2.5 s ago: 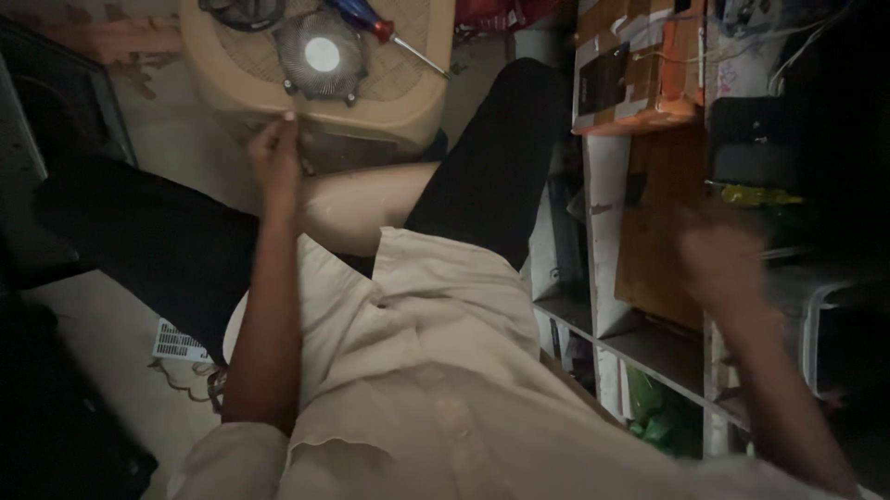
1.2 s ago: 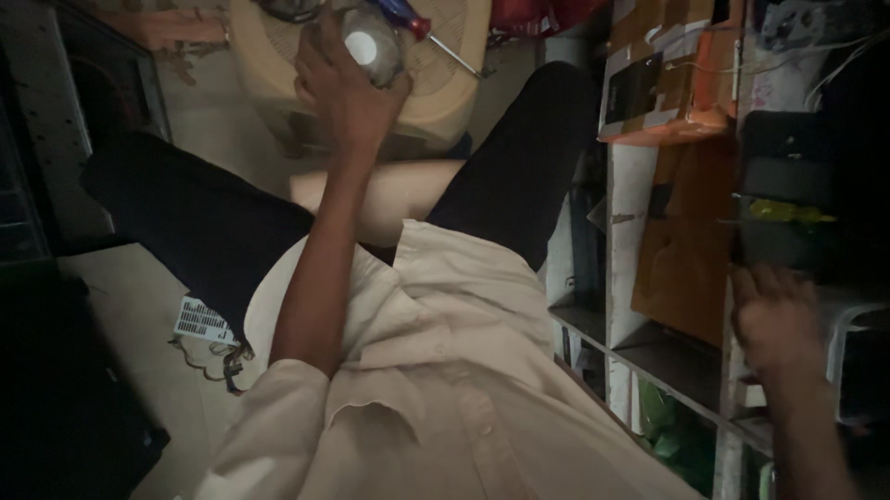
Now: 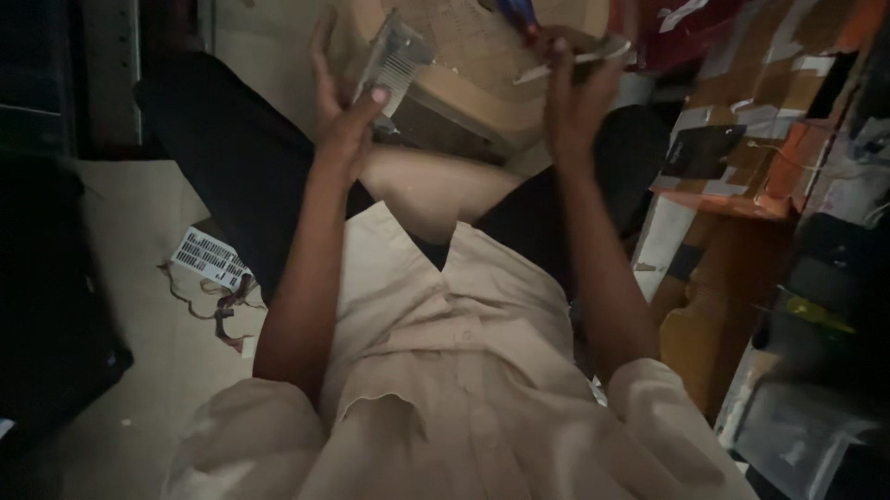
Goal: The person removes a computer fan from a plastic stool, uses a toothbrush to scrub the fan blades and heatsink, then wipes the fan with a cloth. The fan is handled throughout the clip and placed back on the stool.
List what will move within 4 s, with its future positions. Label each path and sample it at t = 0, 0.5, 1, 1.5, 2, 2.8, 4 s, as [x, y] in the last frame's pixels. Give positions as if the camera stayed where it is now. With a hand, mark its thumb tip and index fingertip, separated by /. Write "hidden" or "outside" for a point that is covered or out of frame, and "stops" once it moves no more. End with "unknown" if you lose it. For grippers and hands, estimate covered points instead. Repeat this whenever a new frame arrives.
round finned metal CPU heatsink: [392, 72] [400, 58] [392, 61] [396, 62] [417, 77] [422, 84] [418, 63]
white and blue toothbrush: [570, 61] [482, 92] [459, 81] [453, 95] [456, 66] [463, 76] [440, 119]
left hand: [381, 102]/[325, 27] [369, 81]/[332, 11] [377, 86]/[319, 15] [381, 82]/[316, 21] [368, 84]/[351, 26] [396, 102]/[341, 30] [368, 110]/[347, 40]
right hand: [559, 46]/[573, 30] [476, 114]/[468, 87] [477, 107]/[469, 73] [472, 117]/[464, 97] [409, 96]/[442, 40] [414, 106]/[442, 50] [439, 76]/[438, 71]

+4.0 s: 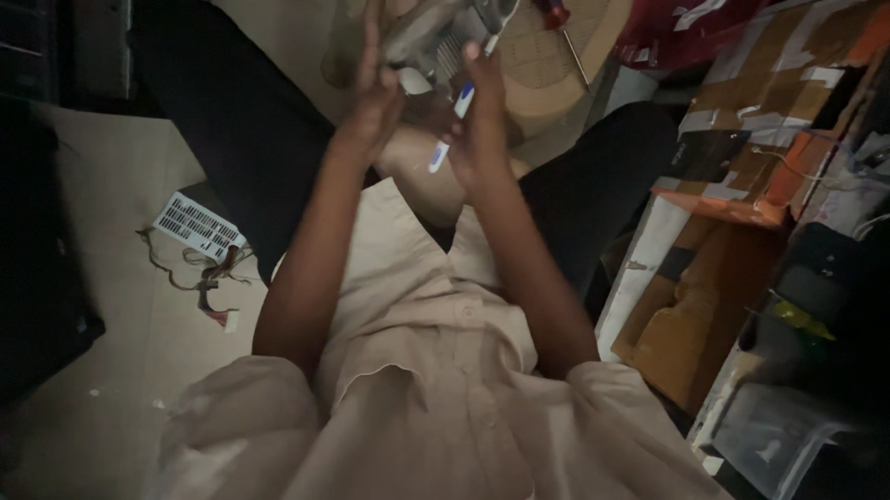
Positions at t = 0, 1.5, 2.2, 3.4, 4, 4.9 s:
round finned metal CPU heatsink: [442, 39] [387, 30] [369, 34] [399, 42] [344, 36] [374, 38]
white and blue toothbrush: [464, 100] [431, 79] [433, 112] [475, 64] [448, 97] [430, 105]
left hand: [389, 84]/[369, 6] [353, 57]/[315, 3] [344, 44]/[314, 3] [401, 68]/outside [334, 47]/[302, 8] [357, 60]/[294, 8]
right hand: [471, 55]/[466, 49] [442, 124]/[438, 106] [447, 122]/[443, 115] [500, 60]/[492, 65] [467, 99]/[469, 92] [437, 122]/[433, 104]

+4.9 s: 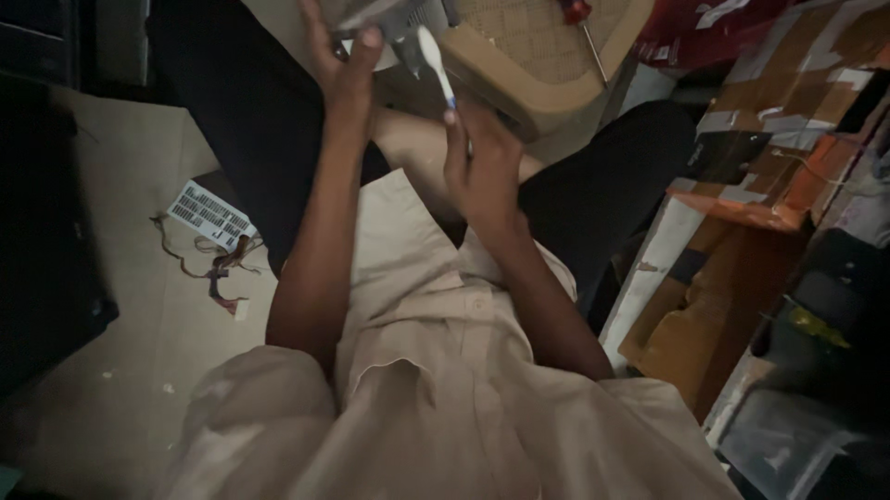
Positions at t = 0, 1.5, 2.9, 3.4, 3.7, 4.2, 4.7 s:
round finned metal CPU heatsink: [392, 25] [393, 10] [458, 58] [452, 66] [434, 61] [426, 53] [423, 59]
white and blue toothbrush: [448, 94] [439, 81] [556, 60] [509, 61] [528, 32] [469, 43] [434, 64]
left hand: [375, 47]/outside [339, 25]/outside [484, 122]/[411, 20] [341, 35]/[395, 21] [370, 32]/[428, 24] [366, 29]/[408, 11] [353, 27]/[422, 13]
right hand: [454, 112]/[450, 94] [446, 106]/[447, 81] [518, 79]/[521, 75] [484, 69]/[484, 80] [505, 52]/[503, 55] [471, 72]/[468, 77] [456, 70]/[462, 72]

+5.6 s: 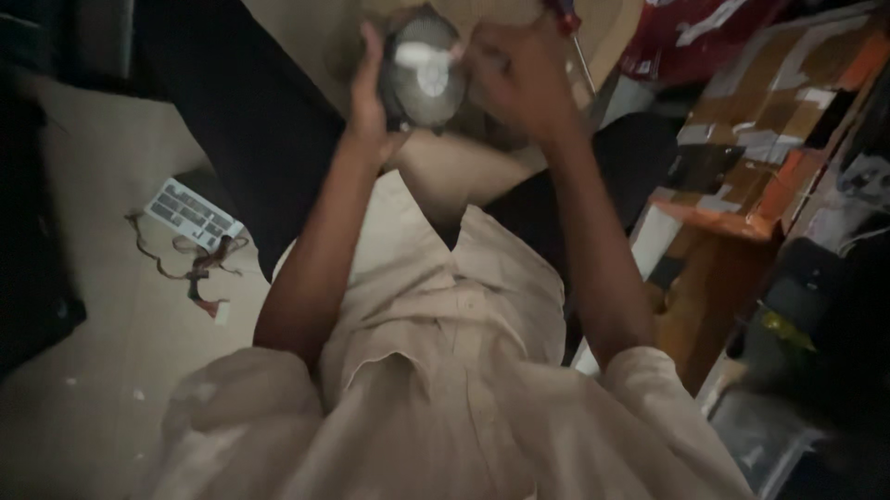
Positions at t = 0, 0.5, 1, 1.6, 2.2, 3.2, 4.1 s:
round finned metal CPU heatsink: [426, 72] [423, 69] [423, 69] [393, 52] [375, 41] [397, 43] [408, 57]
white and blue toothbrush: [445, 57] [456, 108] [481, 90] [468, 46] [445, 53] [438, 31] [441, 30]
left hand: [360, 35]/[433, 33] [361, 35]/[432, 35] [361, 33]/[431, 31] [314, 27]/[383, 6] [307, 32]/[364, 5] [329, 28]/outside [344, 27]/[399, 8]
right hand: [466, 64]/[479, 72] [456, 100]/[470, 86] [494, 82]/[519, 75] [478, 43]/[493, 64] [463, 52]/[477, 81] [454, 51]/[456, 69] [463, 49]/[470, 62]

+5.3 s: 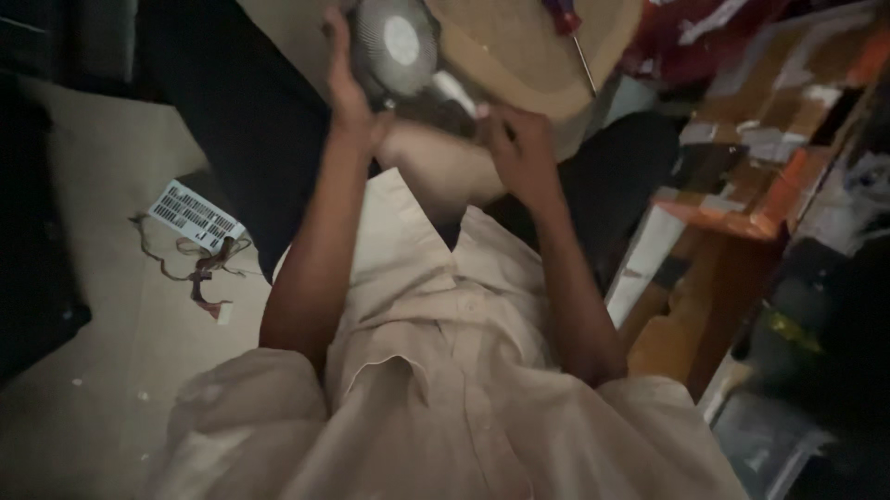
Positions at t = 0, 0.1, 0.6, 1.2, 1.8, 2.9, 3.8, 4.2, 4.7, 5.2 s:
round finned metal CPU heatsink: [396, 43] [403, 37] [410, 53] [407, 44] [407, 42] [419, 54] [443, 78] [439, 74] [428, 65] [430, 70]
white and blue toothbrush: [471, 107] [474, 88] [482, 68] [496, 79] [464, 79] [454, 121] [489, 72] [480, 92] [476, 89] [464, 111]
left hand: [333, 23]/outside [335, 22]/outside [342, 25]/[393, 6] [341, 21]/outside [352, 34]/[381, 7] [364, 26]/[408, 10] [381, 32]/[435, 27] [384, 33]/[439, 33] [369, 26]/[425, 19] [368, 24]/[433, 26]
right hand: [481, 109]/[480, 122] [489, 93]/[488, 108] [493, 72]/[498, 92] [507, 92]/[504, 108] [473, 102]/[469, 99] [465, 130]/[470, 134] [499, 108]/[497, 102] [498, 112]/[500, 111] [497, 109]/[504, 110] [485, 111]/[493, 105]

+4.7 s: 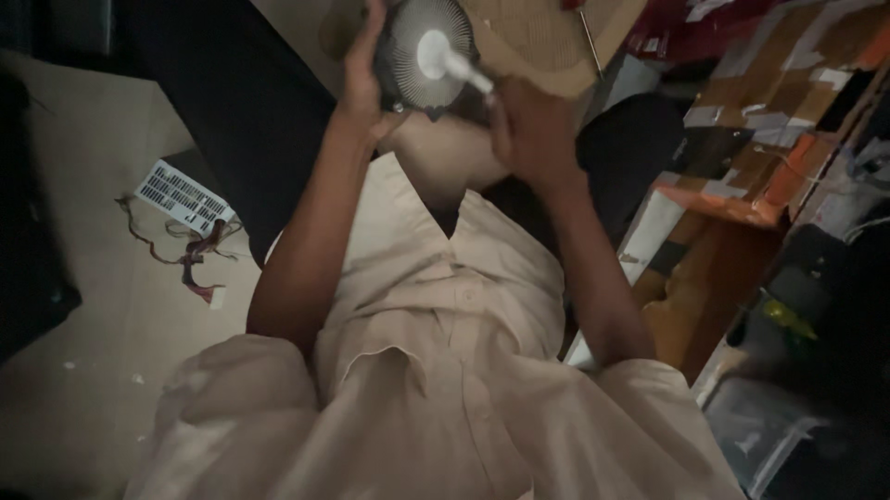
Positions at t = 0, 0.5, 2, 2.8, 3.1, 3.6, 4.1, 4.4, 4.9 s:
round finned metal CPU heatsink: [430, 54] [431, 60] [440, 63] [377, 34] [376, 26] [390, 29] [422, 27] [433, 25] [402, 14]
white and blue toothbrush: [478, 81] [466, 102] [459, 86] [449, 78] [435, 80] [433, 64] [485, 52] [496, 50] [419, 57]
left hand: [368, 13]/[427, 7] [368, 11]/[435, 14] [391, 20]/[439, 18] [324, 24]/outside [314, 22]/[349, 5] [324, 17]/outside [356, 17]/outside [371, 31]/outside [348, 21]/outside
right hand: [500, 101]/[506, 103] [487, 103]/[495, 97] [466, 110]/[473, 107] [438, 95]/[444, 97] [436, 101]/[417, 112] [416, 86]/[425, 83] [451, 53]/[475, 64] [459, 55]/[488, 66] [428, 92]/[422, 99]

